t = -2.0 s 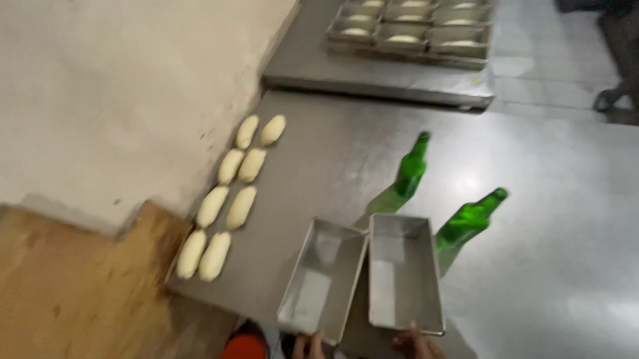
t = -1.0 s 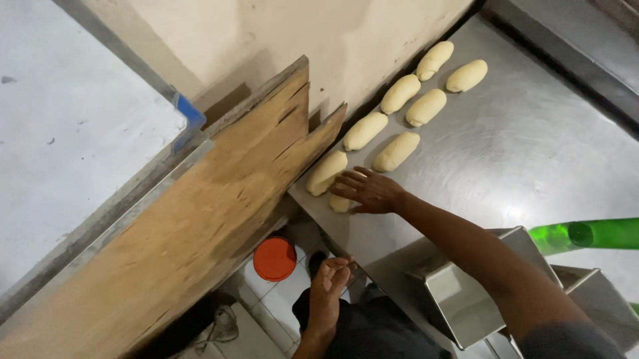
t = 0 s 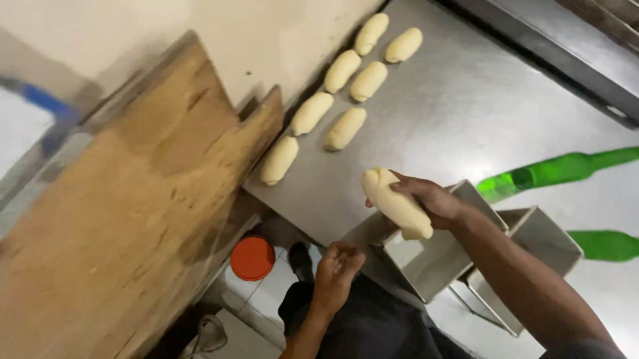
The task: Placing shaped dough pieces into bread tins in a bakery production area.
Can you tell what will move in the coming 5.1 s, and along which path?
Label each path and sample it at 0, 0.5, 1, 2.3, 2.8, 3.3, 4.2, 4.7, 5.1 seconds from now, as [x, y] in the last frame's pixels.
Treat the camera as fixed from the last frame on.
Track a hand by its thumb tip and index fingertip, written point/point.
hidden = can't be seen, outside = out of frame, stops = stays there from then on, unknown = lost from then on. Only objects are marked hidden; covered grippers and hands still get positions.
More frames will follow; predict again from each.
rolled dough piece: [397, 204] [425, 257] [420, 265] hidden [414, 265] stops
rolled dough piece: [280, 161] [280, 161] [280, 161] [318, 156] [434, 206] [466, 218] [466, 214] [460, 219] [460, 219]
rolled dough piece: [345, 129] [345, 129] [345, 129] [345, 129] [345, 129] [345, 129] [345, 129] [355, 129] [363, 132]
left hand: [358, 252]/[357, 246] [397, 250]/[391, 239] [399, 246]/[392, 238] [399, 251]/[390, 231] [399, 257]/[393, 240] [399, 259]/[393, 238] [400, 258]/[397, 237] [408, 263]/[403, 243] [405, 266]/[402, 244]
right hand: [397, 173]/[369, 177] [404, 260]/[409, 247] [403, 262]/[405, 233] [327, 155]/[323, 149] [460, 187]/[417, 182] [456, 229]/[468, 207] [447, 220]/[452, 195] [339, 128]/[374, 119] [361, 131]/[377, 118]

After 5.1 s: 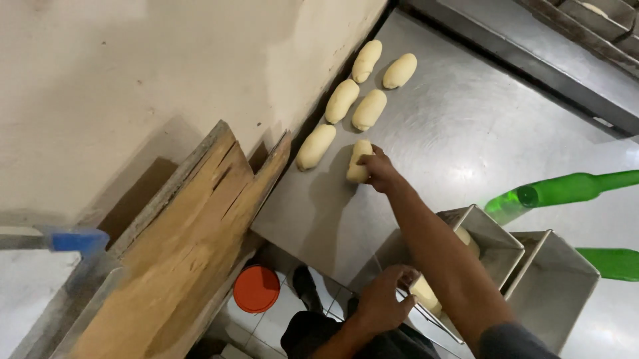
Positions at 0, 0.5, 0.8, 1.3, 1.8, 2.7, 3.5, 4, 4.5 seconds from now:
metal loaf tin: [471, 264] [471, 264] [471, 264] [471, 264] [471, 264] [471, 264] [471, 264] [471, 264] [479, 283]
rolled dough piece: [359, 162] [468, 271] [446, 267] [436, 259] [379, 226] stops
rolled dough piece: [316, 147] [316, 147] [316, 147] [316, 147] [316, 147] [339, 155] [456, 283] [430, 286] [371, 247]
left hand: [415, 298]/[409, 274] [406, 301]/[404, 278] [408, 299]/[405, 276] [409, 298]/[405, 274] [411, 302]/[407, 276] [412, 309]/[409, 286] [410, 307]/[407, 284] [409, 307]/[406, 284] [434, 278]/[424, 262]
right hand: [358, 161]/[372, 145] [466, 258]/[458, 238] [434, 274]/[442, 254] [428, 268]/[439, 243] [344, 177]/[360, 168] [347, 157]/[343, 144] [445, 297]/[441, 264] [424, 292]/[421, 268] [510, 285]/[521, 287]

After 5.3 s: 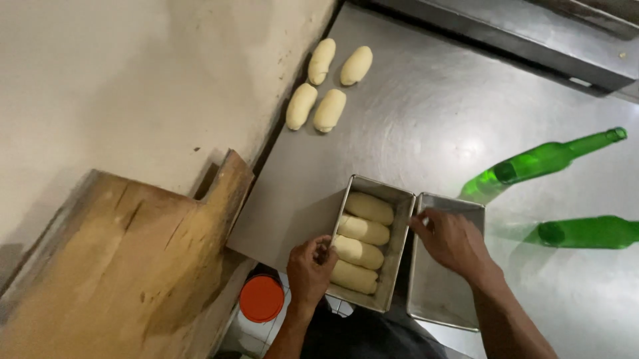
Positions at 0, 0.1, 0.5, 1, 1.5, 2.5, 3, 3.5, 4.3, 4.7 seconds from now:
metal loaf tin: [367, 242] [360, 239] [357, 231] [345, 223] stops
metal loaf tin: [446, 264] [438, 243] stops
rolled dough piece: [329, 110] [329, 110] [327, 103] [313, 111] [459, 225] [420, 280] stops
rolled dough piece: [355, 65] [355, 65] [355, 65] [355, 65] [355, 65] [355, 65] [350, 45] [392, 59] [428, 209] [434, 208]
left hand: [334, 249]/[328, 240] [329, 245]/[322, 236] [320, 258]/[308, 246] [310, 266]/[307, 260] [397, 279]/[391, 266] [405, 275]/[404, 263] unknown
right hand: [409, 220]/[413, 220] [379, 164]/[377, 152] [335, 109]/[311, 99] [320, 116]/[310, 102] [458, 196]/[436, 195] [403, 176]/[404, 175] [330, 40]/[365, 39] [399, 56]/[385, 63] [415, 224]/[411, 203] [427, 203]/[428, 194]

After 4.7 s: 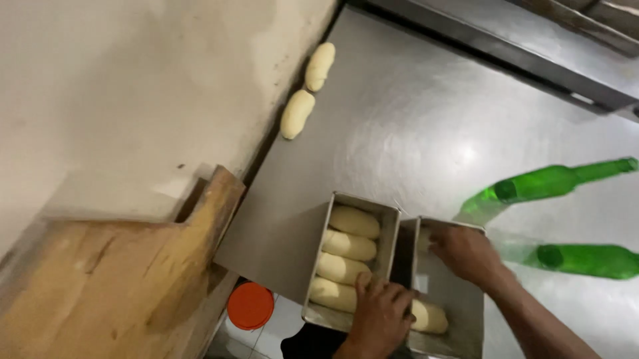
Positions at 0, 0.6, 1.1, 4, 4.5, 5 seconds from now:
rolled dough piece: [297, 114] [292, 112] [324, 107] hidden [389, 238] [389, 238]
rolled dough piece: [319, 66] [319, 66] [319, 66] [381, 166] [363, 242] [341, 331]
left hand: [409, 313]/[409, 290] [415, 272]/[406, 274] [403, 305]/[402, 283] [357, 251]/[347, 231] unknown
right hand: [432, 237]/[432, 227] [271, 104]/[309, 91] [334, 109]/[330, 99] [382, 176]/[379, 143] unknown

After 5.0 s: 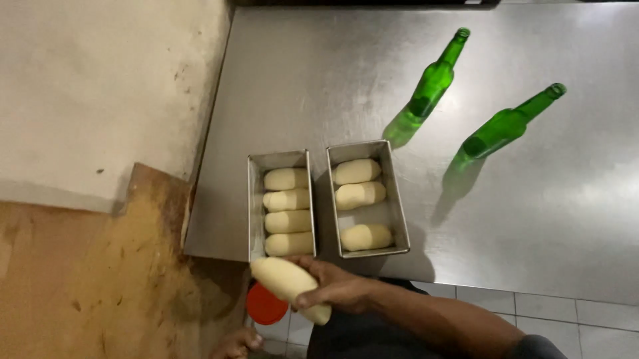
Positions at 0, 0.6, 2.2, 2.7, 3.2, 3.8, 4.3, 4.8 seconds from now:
metal loaf tin: [283, 205] [283, 205] hidden hidden [375, 220] [548, 225] [609, 169] [609, 169]
metal loaf tin: [366, 198] [366, 198] [375, 214] [373, 224] [460, 236] [603, 245] outside [605, 201]
rolled dough piece: [290, 288] [370, 207] [595, 224] stops
right hand: [299, 304]/[280, 263] [365, 223]/[355, 200] [411, 247]/[417, 243] [421, 251]/[424, 245] [511, 277]/[513, 271] outside outside outside

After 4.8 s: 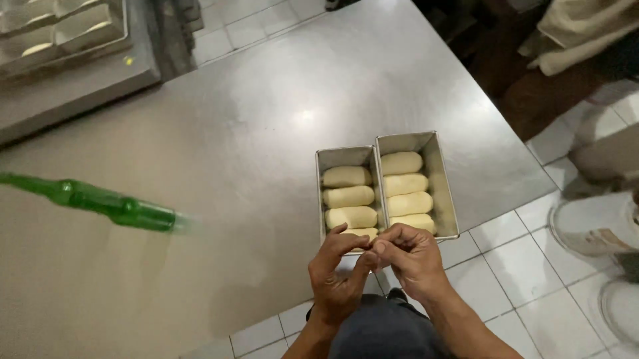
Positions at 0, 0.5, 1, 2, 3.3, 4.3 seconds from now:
rolled dough piece: [357, 236] [357, 236] [357, 236] [357, 236] [275, 273] [242, 280]
rolled dough piece: [346, 177] [346, 177] [346, 177] [346, 177] [346, 177] [268, 204]
rolled dough piece: [348, 196] [348, 196] [348, 196] [302, 221] [234, 230] [234, 230]
left hand: [374, 252]/[366, 241] [410, 335]/[409, 331] outside [239, 268]/[237, 255] [224, 274]/[222, 258] [226, 278]/[224, 264]
right hand: [384, 241]/[379, 243] [415, 332]/[388, 311] outside [283, 226]/[281, 224] [280, 274]/[290, 274] [277, 216]/[285, 215]

